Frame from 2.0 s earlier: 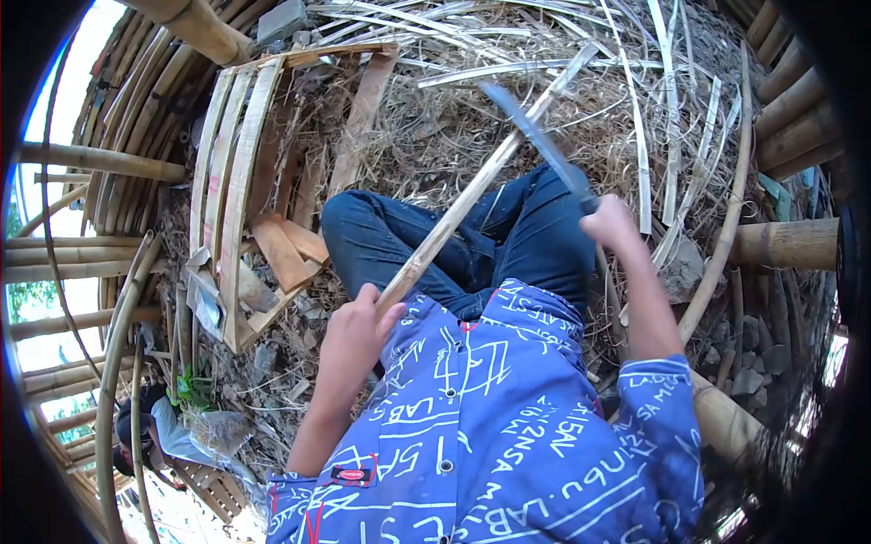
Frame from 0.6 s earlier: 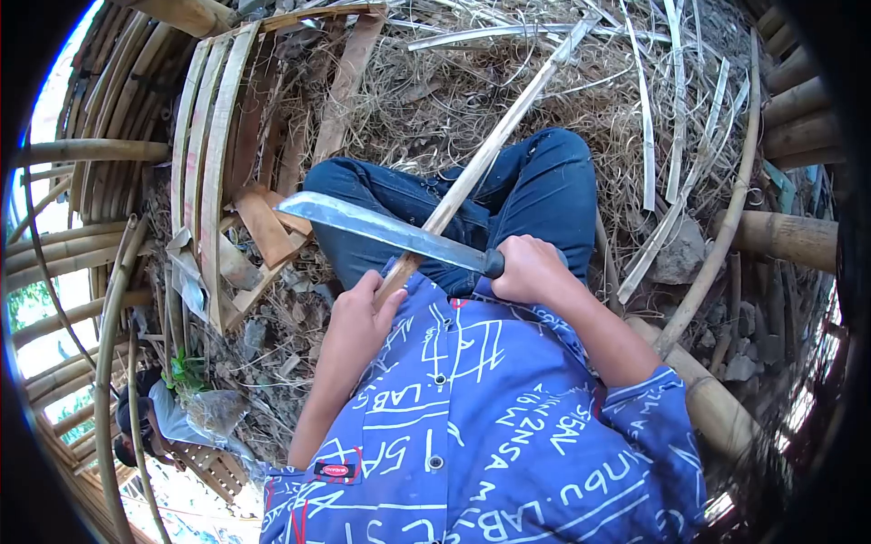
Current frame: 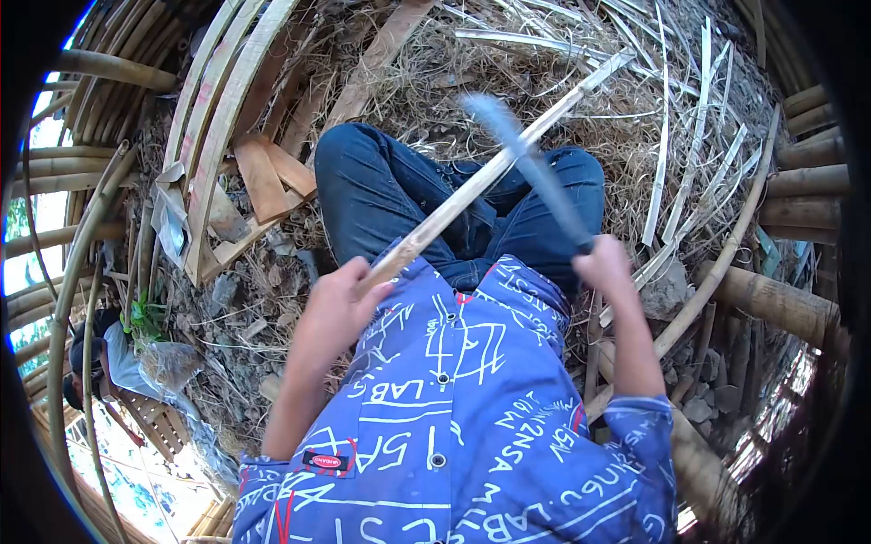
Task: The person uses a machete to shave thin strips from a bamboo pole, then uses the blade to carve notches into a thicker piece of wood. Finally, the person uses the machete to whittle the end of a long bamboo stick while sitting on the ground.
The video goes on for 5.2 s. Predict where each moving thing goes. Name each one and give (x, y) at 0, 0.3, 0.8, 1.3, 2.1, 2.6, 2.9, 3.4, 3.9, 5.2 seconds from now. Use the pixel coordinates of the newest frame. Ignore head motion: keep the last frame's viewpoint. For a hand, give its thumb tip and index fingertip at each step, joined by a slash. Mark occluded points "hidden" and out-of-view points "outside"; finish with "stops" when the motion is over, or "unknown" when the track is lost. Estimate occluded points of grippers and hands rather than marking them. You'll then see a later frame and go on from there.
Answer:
machete with dark handle: (535, 171) (570, 164) (449, 182) (589, 121) (533, 130) (471, 157) (495, 138) (494, 130) (499, 120) (531, 102)
long split bamboo stick: (487, 174) (495, 154) (509, 154) (493, 176) (491, 169) (486, 164) (491, 165) (477, 164) (477, 160) (477, 154)
left hand: (392, 283)/(370, 281) (396, 264)/(372, 260) (405, 270)/(382, 267) (379, 294)/(358, 292) (372, 297)/(352, 296) (374, 287)/(360, 288) (382, 293)/(367, 293) (365, 290)/(350, 290) (366, 291)/(352, 290) (357, 303)/(345, 298)
right hand: (583, 256)/(585, 254) (600, 259)/(603, 259) (525, 238)/(528, 232) (612, 187)/(616, 192) (578, 204)/(584, 202) (542, 225)/(543, 222) (560, 204)/(562, 203) (556, 195)/(558, 193) (554, 183)/(555, 182) (564, 167)/(570, 167)

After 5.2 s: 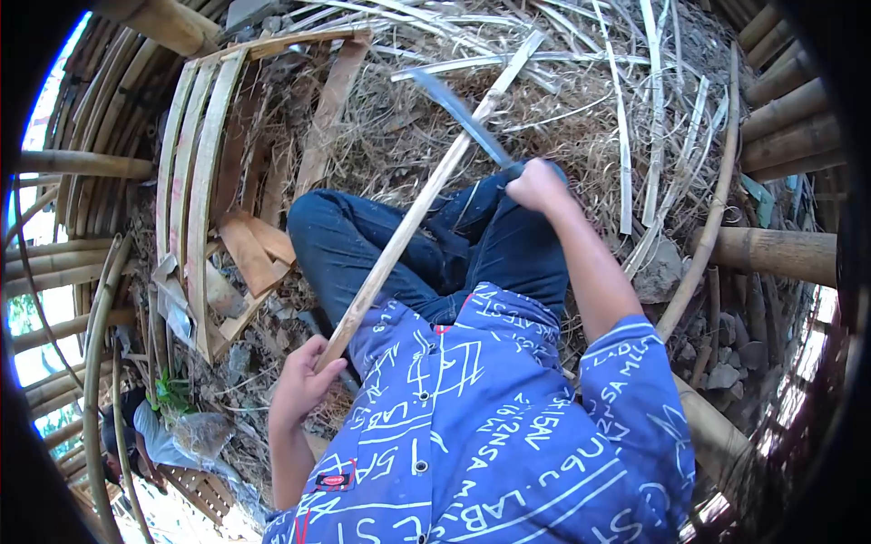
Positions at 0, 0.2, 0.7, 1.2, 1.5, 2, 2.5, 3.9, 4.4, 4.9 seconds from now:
machete with dark handle: (474, 128) (487, 125) (467, 130) (493, 121) (490, 124) (478, 132) (494, 114) (496, 117) (554, 92) (502, 117)
long split bamboo stick: (425, 200) (424, 204) (418, 200) (428, 197) (433, 193) (431, 194) (429, 193) (424, 196) (428, 197) (429, 177)
left hand: (345, 360)/(335, 357) (337, 363)/(327, 362) (335, 361)/(325, 357) (340, 340)/(336, 359) (352, 328)/(342, 348) (355, 335)/(332, 352) (365, 348)/(326, 351) (331, 340)/(308, 344) (317, 346)/(304, 350) (329, 330)/(304, 338)
right hand: (519, 184)/(527, 181) (531, 180)/(539, 177) (523, 178)/(530, 173) (538, 173)/(545, 168) (541, 177)/(547, 172) (537, 179)/(543, 174) (547, 166)/(552, 164) (552, 159)/(559, 157) (580, 143)/(589, 143) (523, 204)/(526, 201)

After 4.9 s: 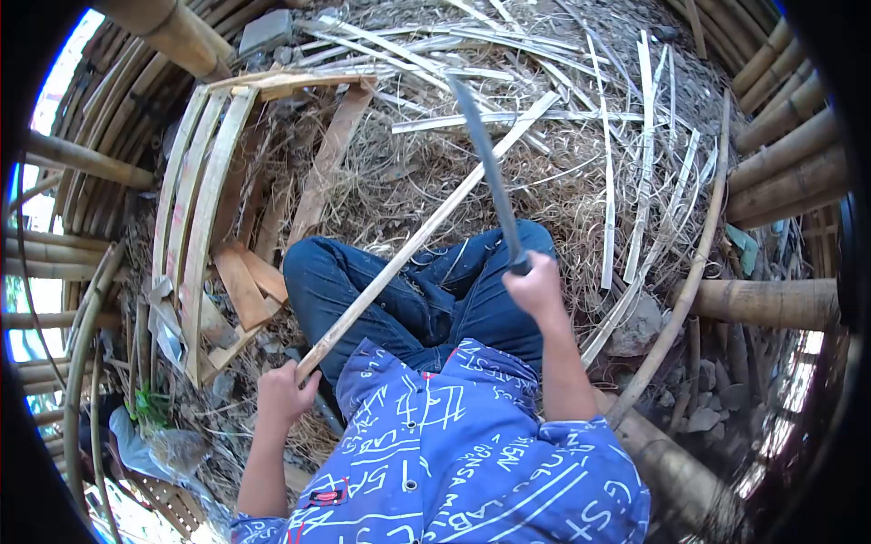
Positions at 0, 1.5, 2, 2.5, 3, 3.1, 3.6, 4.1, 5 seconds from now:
machete with dark handle: (495, 184) (411, 204) (452, 189) (478, 199) (482, 208) (482, 201) (614, 188) (474, 194) (500, 160)
long split bamboo stick: (422, 235) (218, 250) (153, 164) (298, 213) (310, 213) (319, 215) (256, 229) (301, 212) (318, 222)
left hand: (319, 373)/(295, 378) (174, 475)/(177, 476) (116, 431)/(117, 441) (185, 403)/(183, 410) (184, 429)/(187, 438) (186, 431)/(188, 440) (178, 433)/(182, 446) (186, 404)/(185, 415) (200, 427)/(197, 436)
right hand: (509, 268)/(512, 265) (447, 313)/(455, 306) (458, 308)/(466, 308) (475, 305)/(481, 308) (473, 286)/(475, 290) (475, 277)/(477, 280) (573, 213)/(576, 223) (476, 277)/(478, 279) (478, 201)/(484, 209)

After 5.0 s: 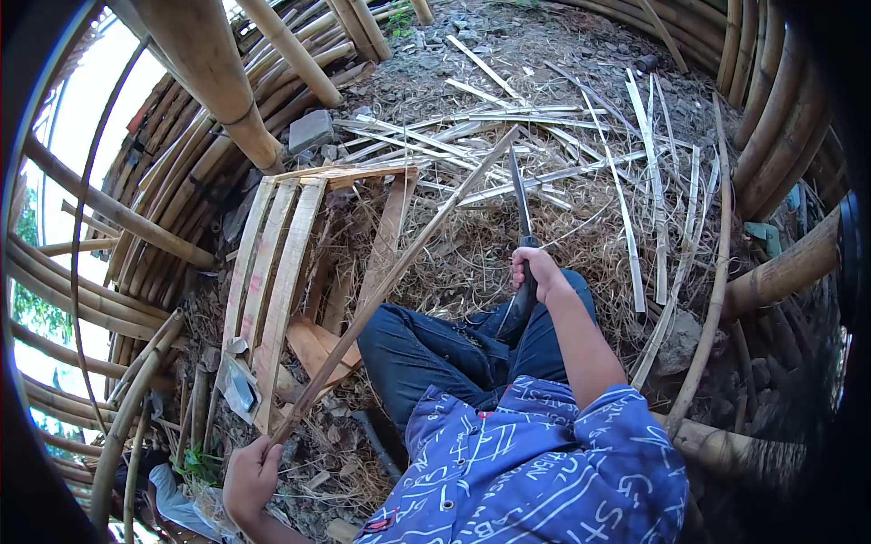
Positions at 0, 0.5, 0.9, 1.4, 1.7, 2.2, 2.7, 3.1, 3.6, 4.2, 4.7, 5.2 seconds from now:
machete with dark handle: (524, 218) (485, 243) (475, 259) (394, 344) (433, 315) (446, 299) (385, 334) (423, 278) (426, 214) (403, 295) (441, 296) (499, 223)
long split bamboo stick: (391, 277) (387, 284) (393, 289) (458, 278) (461, 282) (454, 276) (386, 253) (413, 241) (437, 217) (488, 210) (507, 230) (481, 257)
left hand: (277, 444)/(272, 454) (287, 425)/(281, 436) (300, 417)/(297, 427) (404, 399)/(402, 410) (412, 401)/(410, 406) (400, 397)/(399, 417) (385, 433)/(394, 447) (380, 414)/(384, 421) (385, 398)/(380, 406) (412, 397)/(406, 402) (418, 393)/(410, 401) (390, 413)/(384, 420)
right hand: (513, 254)/(518, 259) (490, 274)/(496, 277) (500, 319)/(503, 317) (453, 389)/(456, 383) (465, 366)/(471, 367) (478, 365)/(482, 366) (454, 383)/(457, 374) (504, 308)/(508, 297) (520, 273)/(526, 262) (503, 323)/(506, 312) (540, 304)/(544, 294) (589, 266)/(593, 255)

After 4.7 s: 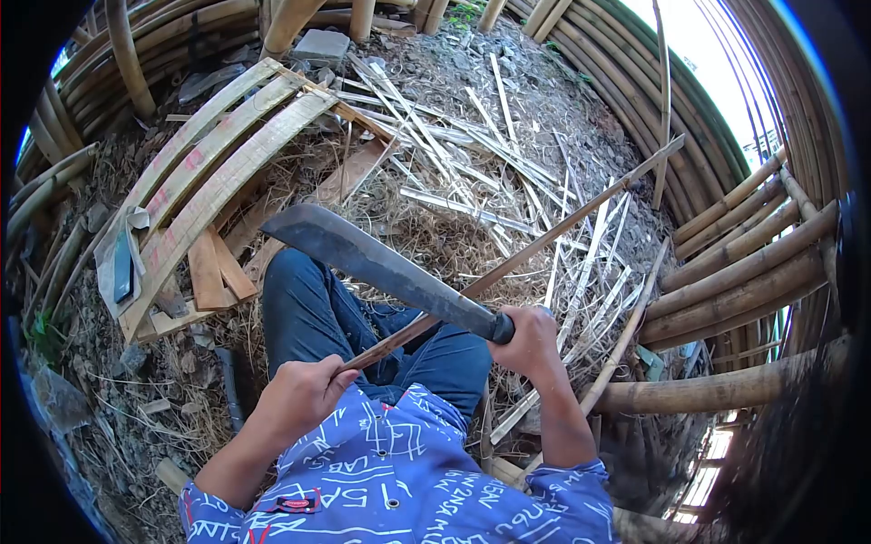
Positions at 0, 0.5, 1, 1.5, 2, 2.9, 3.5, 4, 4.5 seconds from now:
machete with dark handle: (400, 279) (479, 242) (514, 254) (546, 296) (458, 270) (352, 233) (338, 197) (330, 261) (343, 244)
long split bamboo stick: (517, 258) (481, 268) (489, 274) (502, 254) (457, 232) (457, 248) (443, 229) (429, 235) (429, 235)
left hand: (357, 371)/(339, 375) (315, 382)/(299, 386) (337, 370)/(327, 381) (333, 380)/(323, 397) (301, 365)/(295, 384) (294, 369)/(289, 382) (301, 389)/(300, 407) (320, 396)/(320, 413) (319, 393)/(318, 414)
right hand: (493, 331)/(498, 324) (538, 317)/(543, 311) (531, 344)/(536, 342) (526, 404)/(533, 408) (479, 393)/(490, 393) (402, 318)/(429, 313) (390, 271)/(418, 269) (398, 300)/(432, 282) (412, 274)/(456, 258)

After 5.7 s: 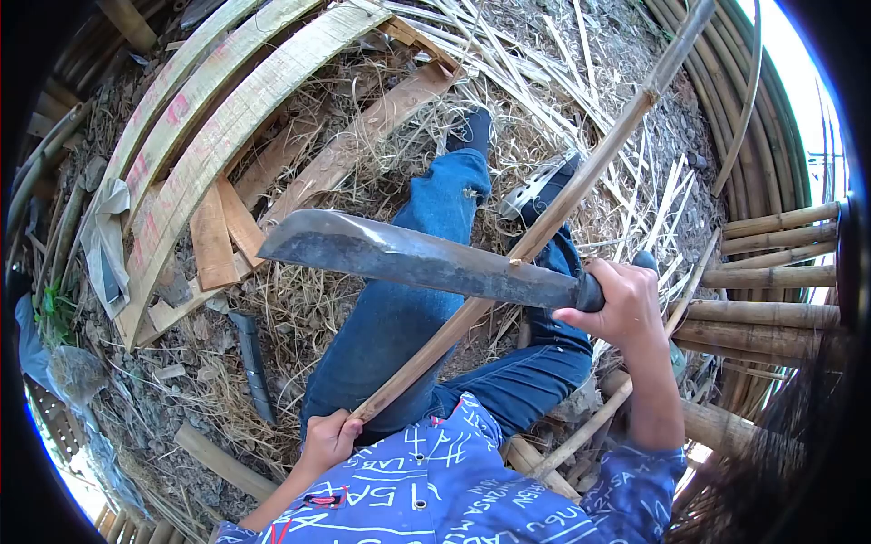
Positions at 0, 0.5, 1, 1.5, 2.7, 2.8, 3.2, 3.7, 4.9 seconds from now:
machete with dark handle: (446, 267) (391, 305) (444, 240) (489, 219) (524, 171) (552, 177) (532, 143) (505, 136) (554, 121)
long split bamboo stick: (544, 227) (551, 220) (544, 208) (553, 201) (524, 203) (540, 207) (495, 192) (490, 185) (520, 175)
left hand: (359, 414)/(353, 428) (364, 415)/(354, 427) (362, 414)/(353, 426) (360, 413)/(351, 425) (355, 410)/(349, 423) (354, 409)/(349, 422) (355, 407)/(348, 421) (352, 406)/(345, 421) (340, 409)/(329, 423)
right hand: (548, 310)/(599, 284) (492, 334)/(545, 305) (545, 285)/(597, 263) (588, 274)/(628, 249) (616, 241)/(649, 230) (634, 241)/(661, 230) (611, 244)/(644, 239) (593, 198)/(631, 189) (623, 216)/(652, 217)

